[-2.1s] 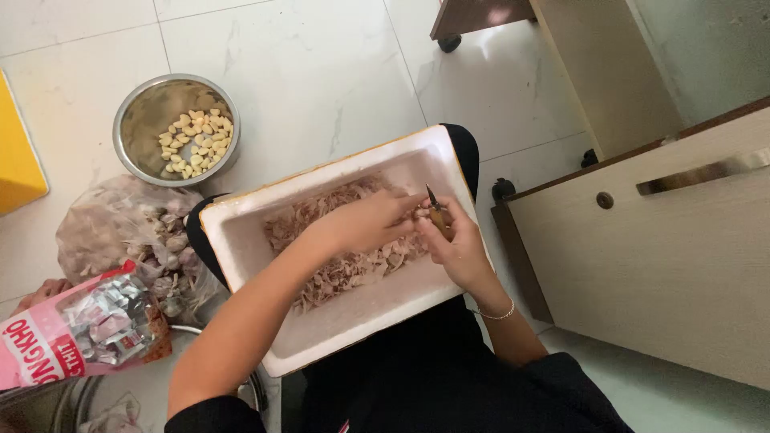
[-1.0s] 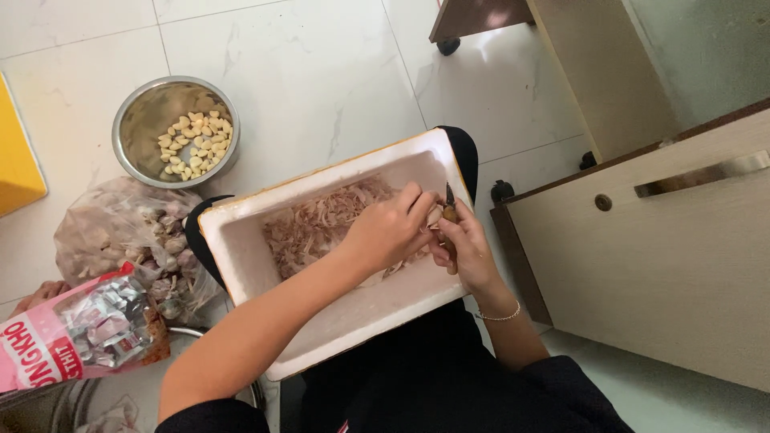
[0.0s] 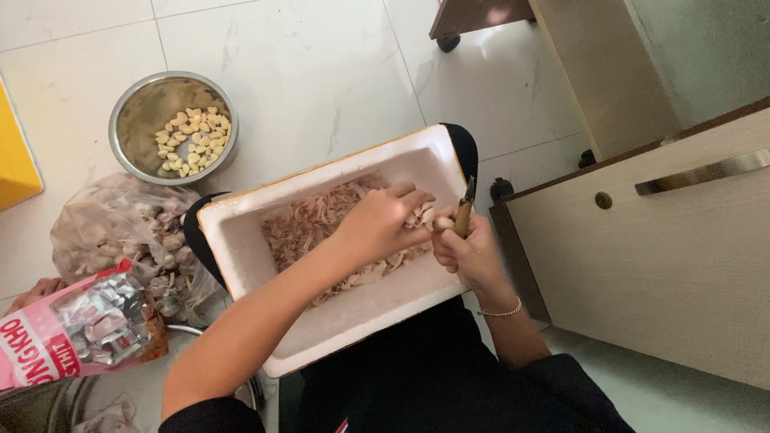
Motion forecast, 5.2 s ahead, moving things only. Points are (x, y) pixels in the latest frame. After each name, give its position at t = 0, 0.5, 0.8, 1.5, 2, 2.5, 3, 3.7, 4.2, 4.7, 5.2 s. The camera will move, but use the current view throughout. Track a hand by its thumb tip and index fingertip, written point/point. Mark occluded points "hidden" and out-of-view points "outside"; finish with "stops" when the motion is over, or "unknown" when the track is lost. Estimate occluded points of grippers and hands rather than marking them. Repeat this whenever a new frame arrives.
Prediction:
white foam box with garlic peels: (342, 249) (342, 249) (342, 249) (342, 249) (342, 249) (342, 249) (347, 251) (355, 275) (350, 277) stops
small wooden-handled knife: (464, 213) (452, 213) (448, 219) (409, 241) (440, 218) (438, 240) (402, 273) (362, 311) (340, 331) hidden hidden
left hand: (427, 230)/(424, 207) (417, 232)/(433, 204) (399, 222)/(409, 207) (369, 261)/(373, 240) (361, 189)/(361, 190) (437, 175)/(433, 180) (385, 168)/(383, 144) (406, 191)/(396, 171) (402, 192)/(391, 172) (401, 190)/(392, 165) (401, 189)/(390, 165)
right hand: (440, 236)/(438, 226) (433, 221)/(435, 224) (429, 216)/(420, 218) (402, 247)/(407, 245) (431, 226)/(433, 235) (427, 245)/(430, 258) (404, 285)/(407, 277) (362, 302)/(367, 299) (356, 320)/(357, 322) (369, 298)/(350, 298) (357, 302)/(358, 304)

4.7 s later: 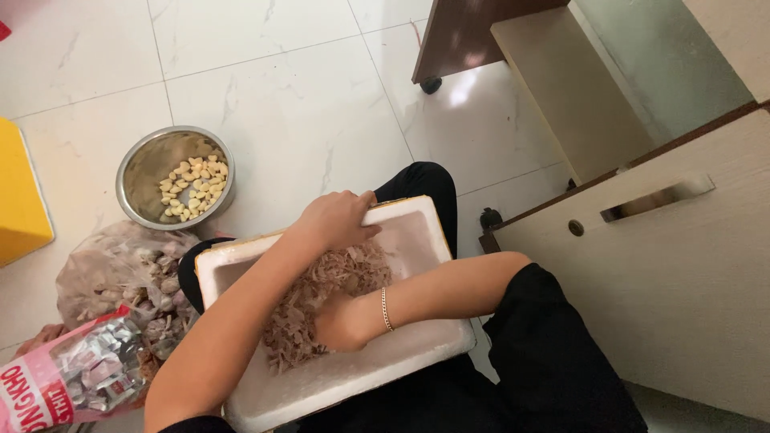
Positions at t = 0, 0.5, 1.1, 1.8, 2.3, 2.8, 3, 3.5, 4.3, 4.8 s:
small wooden-handled knife: hidden hidden hidden hidden hidden hidden hidden hidden (339, 345) (425, 254)
left hand: (377, 228)/(368, 205) (377, 227)/(367, 205) (378, 223)/(374, 200) (376, 229)/(369, 205) (374, 231)/(369, 207) (373, 230)/(367, 205) (372, 229)/(367, 206) (373, 231)/(366, 205) (377, 226)/(369, 204) (385, 244)/(404, 193)
right hand: (354, 334)/(336, 335) (344, 339)/(346, 341) (345, 331)/(341, 325) (345, 342)/(332, 335) (329, 330)/(335, 326) (308, 320)/(329, 320) (314, 320)/(333, 321) (312, 324)/(332, 321) (331, 361)/(321, 356) (399, 254)/(397, 242)

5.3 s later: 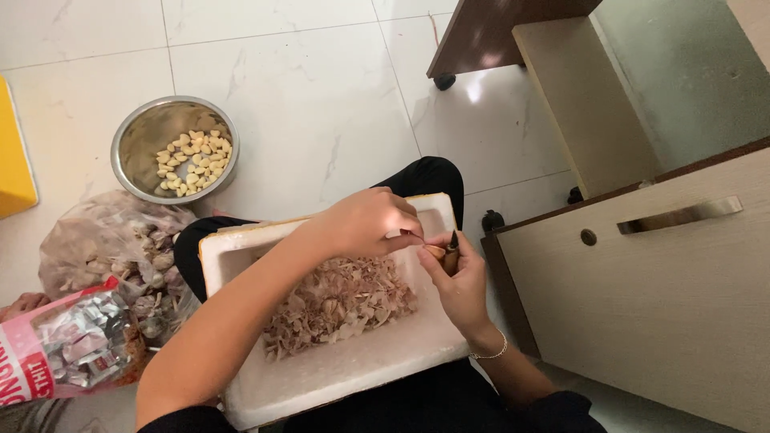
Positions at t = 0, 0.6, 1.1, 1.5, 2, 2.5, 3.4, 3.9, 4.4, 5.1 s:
left hand: (423, 246)/(413, 243) (413, 252)/(414, 249) (419, 251)/(412, 249) (415, 247)/(410, 244) (401, 243)/(401, 243) (414, 259)/(410, 247) (408, 251)/(397, 251) (424, 253)/(411, 248) (425, 244)/(410, 238) (420, 245)/(399, 245)
right hand: (423, 253)/(429, 246) (421, 253)/(430, 245) (421, 251)/(429, 244) (420, 252)/(425, 247) (423, 251)/(421, 244) (423, 254)/(422, 244) (422, 255)/(425, 249) (440, 249)/(436, 252) (437, 247)/(433, 242) (430, 252)/(432, 239)

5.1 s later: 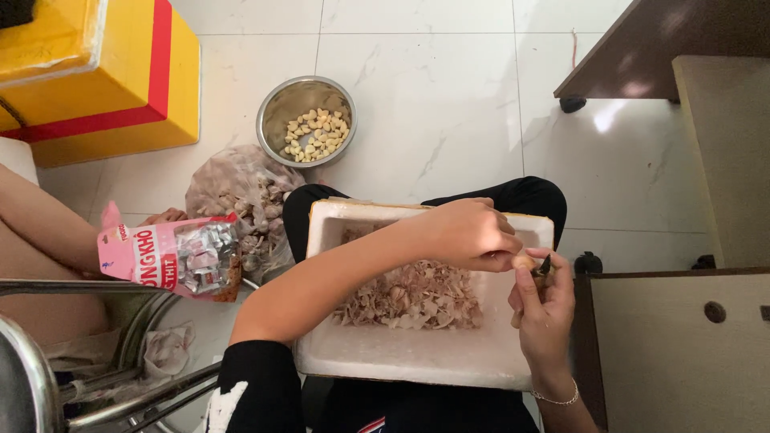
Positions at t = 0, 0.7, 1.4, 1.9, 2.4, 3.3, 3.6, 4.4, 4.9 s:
garlic clove: (523, 262) (519, 263) (522, 278) (516, 269) (518, 275) (521, 269) stops
left hand: (514, 257)/(491, 252) (494, 249)/(481, 251) (508, 256)/(497, 263) (505, 251)/(487, 256) (508, 252)/(485, 260) (517, 257)/(496, 258) (521, 262)/(495, 259) (524, 264)/(497, 254) (516, 260)/(501, 256)
right hand: (523, 268)/(528, 256) (511, 273)/(520, 254) (538, 279)/(514, 306) (516, 278)/(523, 262) (528, 273)/(524, 267) (518, 273)/(519, 265) (520, 274)/(518, 266) (522, 275)/(527, 261) (527, 270)/(526, 262)

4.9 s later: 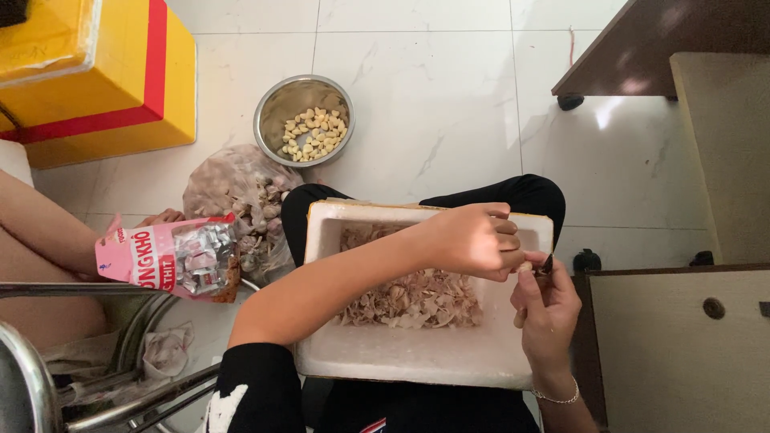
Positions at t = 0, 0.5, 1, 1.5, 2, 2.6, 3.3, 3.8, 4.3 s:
left hand: (515, 259)/(500, 254) (515, 256)/(503, 257) (517, 251)/(498, 251) (527, 246)/(494, 242) (516, 224)/(492, 235) (480, 255)/(468, 243) (487, 258)/(479, 250) (516, 247)/(506, 244) (514, 250)/(506, 248)
right hand: (527, 269)/(525, 260) (522, 269)/(528, 250) (515, 270)/(519, 254) (513, 270)/(518, 250) (514, 270)/(517, 247) (518, 275)/(526, 250) (515, 274)/(523, 252) stops

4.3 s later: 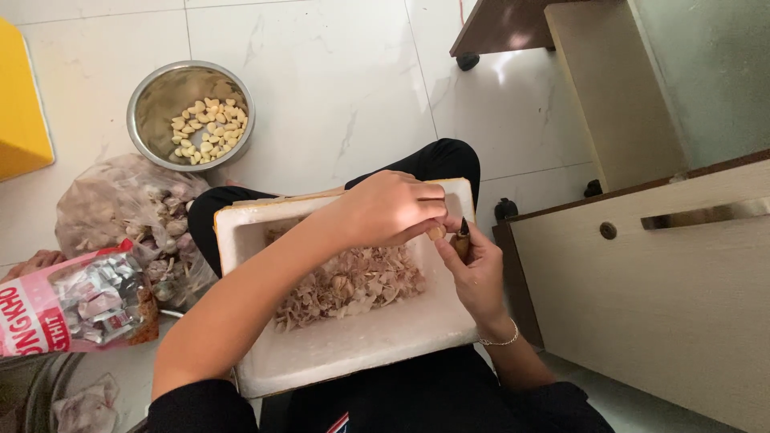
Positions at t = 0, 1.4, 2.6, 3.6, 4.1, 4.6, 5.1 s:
white foam box with garlic peels: (351, 286) (351, 286) (363, 285) (381, 292) (394, 201) (392, 166) (397, 187)
small wooden-handled knife: (461, 242) (466, 239) (478, 324) (590, 415) (554, 263) (530, 64) (496, 80)
garlic clove: (437, 232) (442, 228) hidden hidden hidden (484, 32) (451, 68)
left hand: (438, 219)/(430, 220) (405, 215)/(408, 215) (378, 228)/(433, 189) (332, 204)/(400, 164) (311, 143)/(362, 100) (325, 126)/(341, 142) (349, 171)/(349, 179)
right hand: (439, 240)/(441, 225) (444, 237)/(442, 217) (537, 306)/(534, 311) (701, 431)/(690, 430) (633, 301)/(620, 308) (492, 27)/(474, 24) (456, 62)/(449, 57)

